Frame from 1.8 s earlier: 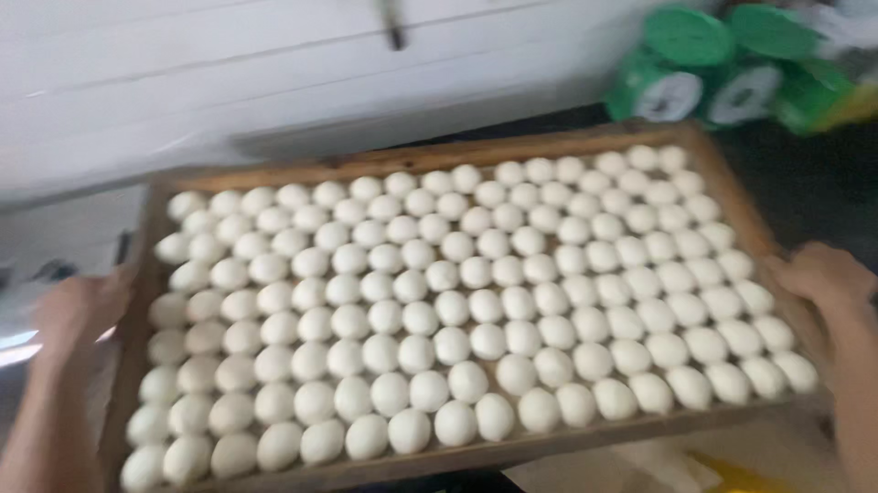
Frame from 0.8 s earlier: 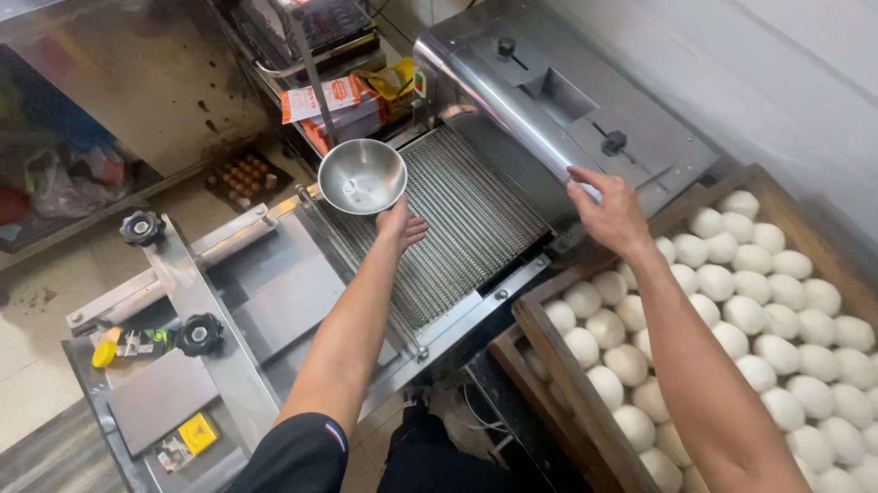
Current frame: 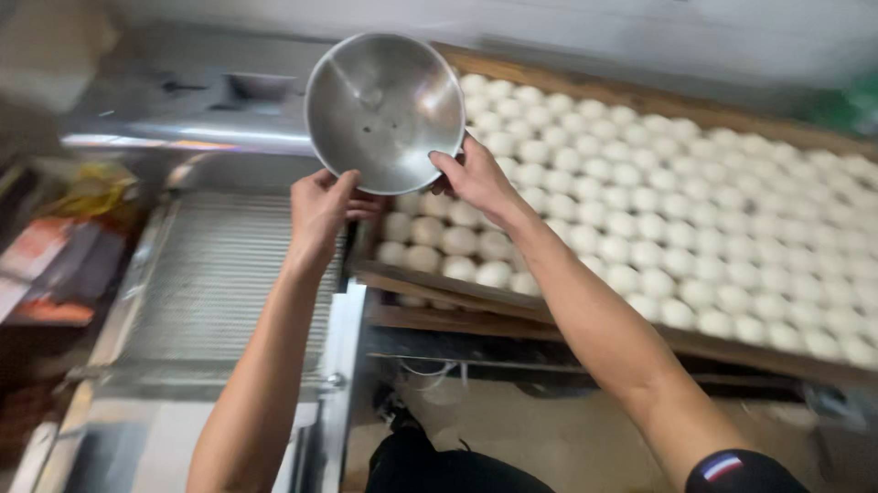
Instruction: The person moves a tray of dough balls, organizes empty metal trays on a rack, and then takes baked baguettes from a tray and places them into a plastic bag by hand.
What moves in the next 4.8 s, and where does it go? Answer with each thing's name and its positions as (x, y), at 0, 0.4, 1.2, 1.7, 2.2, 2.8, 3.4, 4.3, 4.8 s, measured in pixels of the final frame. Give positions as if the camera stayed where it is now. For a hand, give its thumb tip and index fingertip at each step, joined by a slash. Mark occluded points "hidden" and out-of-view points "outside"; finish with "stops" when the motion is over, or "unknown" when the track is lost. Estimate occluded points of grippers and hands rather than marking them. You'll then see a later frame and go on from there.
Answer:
steel bowl: (386, 114) (775, 205) (703, 353) (707, 302) (846, 354) hidden hidden hidden hidden
left hand: (354, 170)/(364, 175) (674, 270)/(646, 241) (676, 352)/(680, 365) (705, 359)/(707, 367) (778, 313)/(776, 332) (554, 225)/(563, 215) (233, 171)/(229, 161) (175, 159)/(116, 159) (285, 66)/(242, 39)
right hand: (433, 154)/(434, 144) (739, 244)/(723, 234) (693, 380)/(701, 386) (674, 336)/(676, 321) (728, 353)/(706, 355) (626, 233)/(595, 222) (344, 138)/(336, 130) (311, 137)/(301, 117) (351, 90)/(347, 84)

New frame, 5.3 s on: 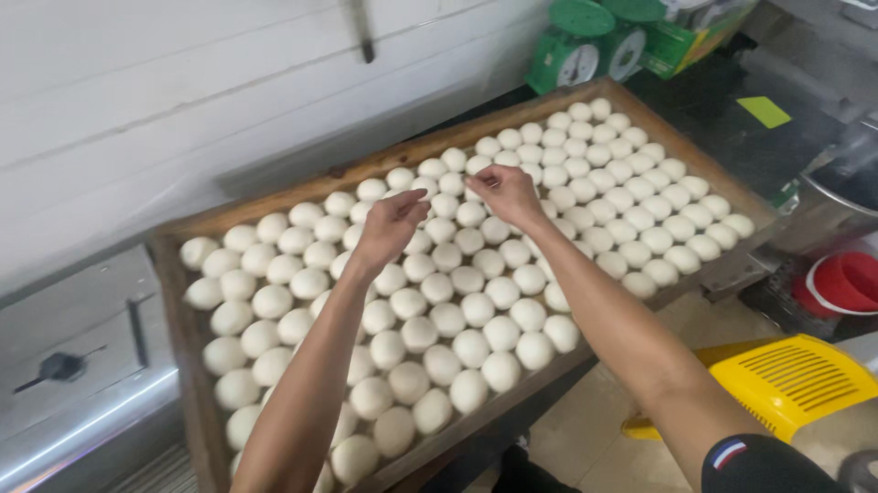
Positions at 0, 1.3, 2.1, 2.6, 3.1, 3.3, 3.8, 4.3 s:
white dough ball: hidden (603, 91) (586, 128) (318, 222) outside outside outside outside
pair of white dough balls: hidden hidden (548, 145) (266, 243) outside outside outside outside
left hand: (422, 205)/(423, 190) (540, 152)/(530, 134) (565, 133)/(549, 128) (242, 222)/(263, 219) outside outside outside outside
right hand: (467, 182)/(476, 181) (604, 87)/(591, 89) (596, 123)/(585, 124) (326, 214)/(316, 208) (102, 462)/(75, 464) outside outside outside

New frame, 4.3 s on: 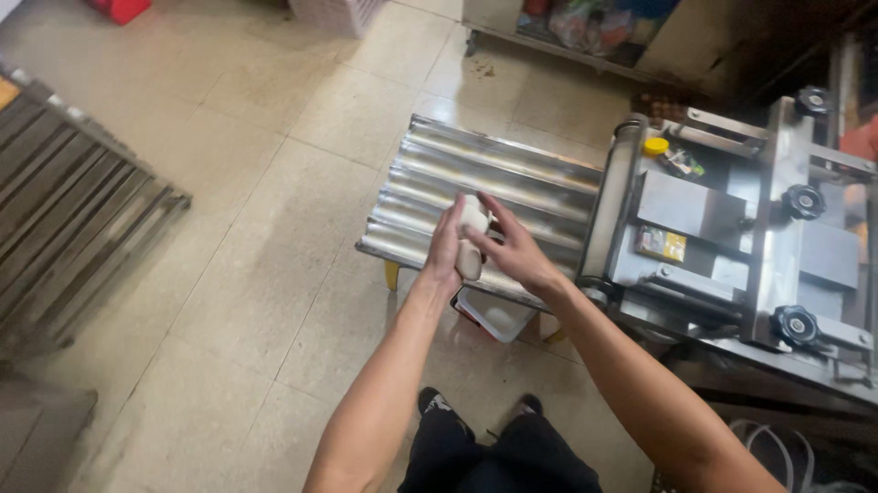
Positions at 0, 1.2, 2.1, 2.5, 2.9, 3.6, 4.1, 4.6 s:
white dough ball: (476, 215) outside outside hidden hidden hidden hidden hidden
pair of white dough balls: (469, 249) outside outside outside hidden hidden hidden hidden
left hand: (456, 195)/(477, 202) outside outside (783, 235)/(798, 243) (855, 176)/(862, 180) outside (848, 128)/(849, 125) (594, 159)/(597, 153)
right hand: (471, 234)/(484, 196) outside outside outside outside outside outside (636, 115)/(640, 114)

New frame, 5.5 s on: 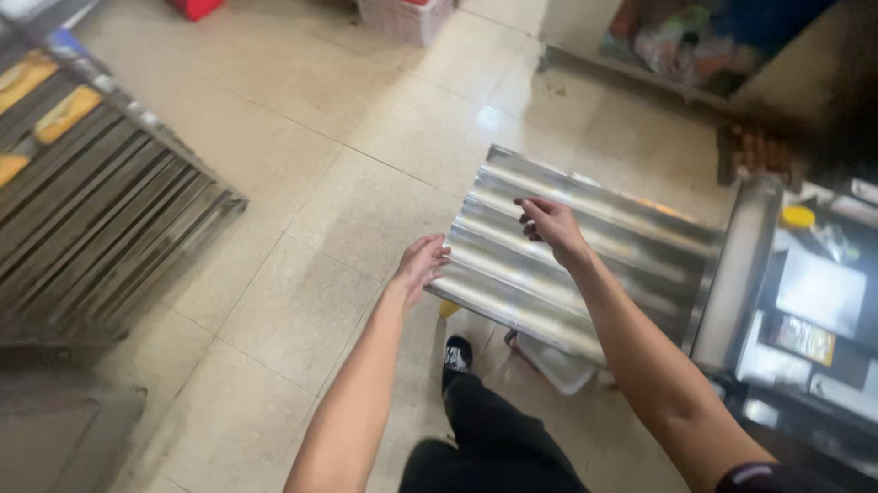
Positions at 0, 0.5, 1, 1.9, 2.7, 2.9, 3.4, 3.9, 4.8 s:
empty perforated baguette tray: (583, 260) (583, 260) (556, 250) (481, 223) (434, 208) (434, 220) (437, 207) (434, 213) (433, 197)
left hand: (440, 238)/(444, 238) (474, 246)/(450, 245) (472, 222)/(478, 239) (382, 202)/(399, 216) (342, 183)/(348, 197) (347, 175)/(337, 172) (361, 166)/(326, 154) (330, 173)/(327, 184) (514, 194)/(517, 201)
right hand: (525, 202)/(514, 201) (562, 265)/(576, 267) (544, 314)/(570, 363) (464, 284)/(460, 290) (413, 260)/(412, 279) (441, 289)/(453, 320) (557, 268)/(587, 291) (562, 243)/(554, 266) (701, 285)/(709, 281)

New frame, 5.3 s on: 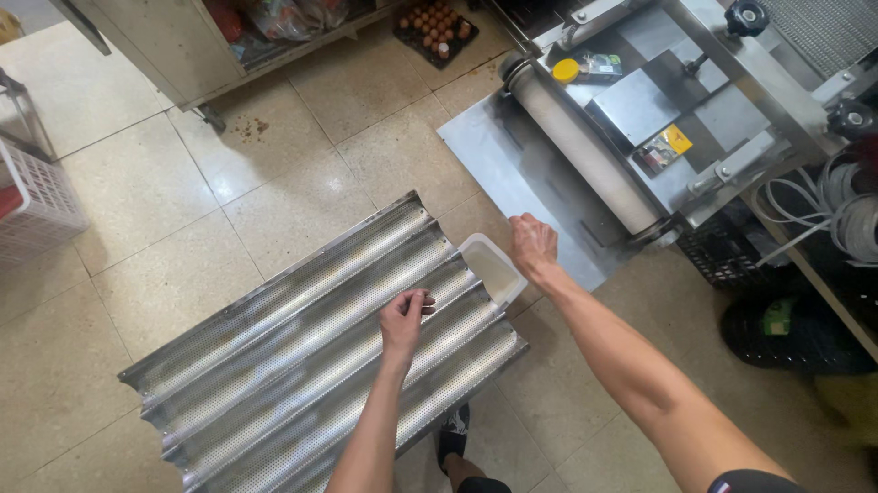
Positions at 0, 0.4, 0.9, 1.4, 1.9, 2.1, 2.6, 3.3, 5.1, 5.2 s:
machine's steel catch plate: (528, 192) (516, 203) (468, 205) stops
left hand: (422, 292)/(429, 291) (403, 298)/(411, 295) (253, 359)/(271, 356) outside unknown
right hand: (523, 234)/(513, 226) (504, 250)/(499, 244) (374, 250)/(372, 238) outside outside outside outside outside unknown

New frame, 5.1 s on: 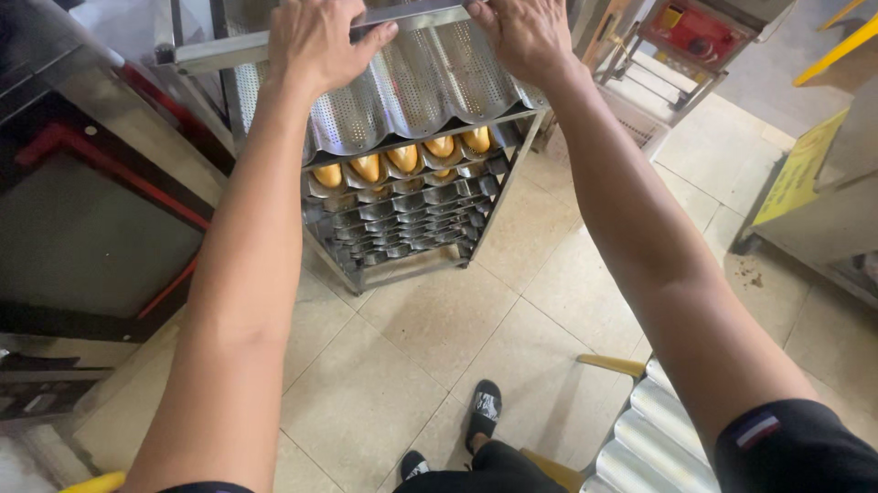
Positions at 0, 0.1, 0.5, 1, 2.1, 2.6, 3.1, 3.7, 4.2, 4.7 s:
wheeled metal tray rack: (398, 157) (387, 163) (392, 146) (376, 138) (463, 239) stops
empty perforated baguette tray: (398, 82) (398, 82) (402, 37) outside outside outside hidden hidden hidden hidden
metal tray of baked baguettes: (402, 157) (402, 157) (402, 157) (402, 157) (399, 131) (414, 127) (496, 268) outside outside outside
left hand: (397, 35)/(357, 29) (395, 42)/(357, 45) (405, 26)/(373, 37) outside/(390, 5) (319, 156)/(329, 159) (312, 165)/(323, 182) (399, 264)/(397, 264) (596, 442)/(584, 442) (632, 483)/(618, 478) (672, 433)/(668, 443)

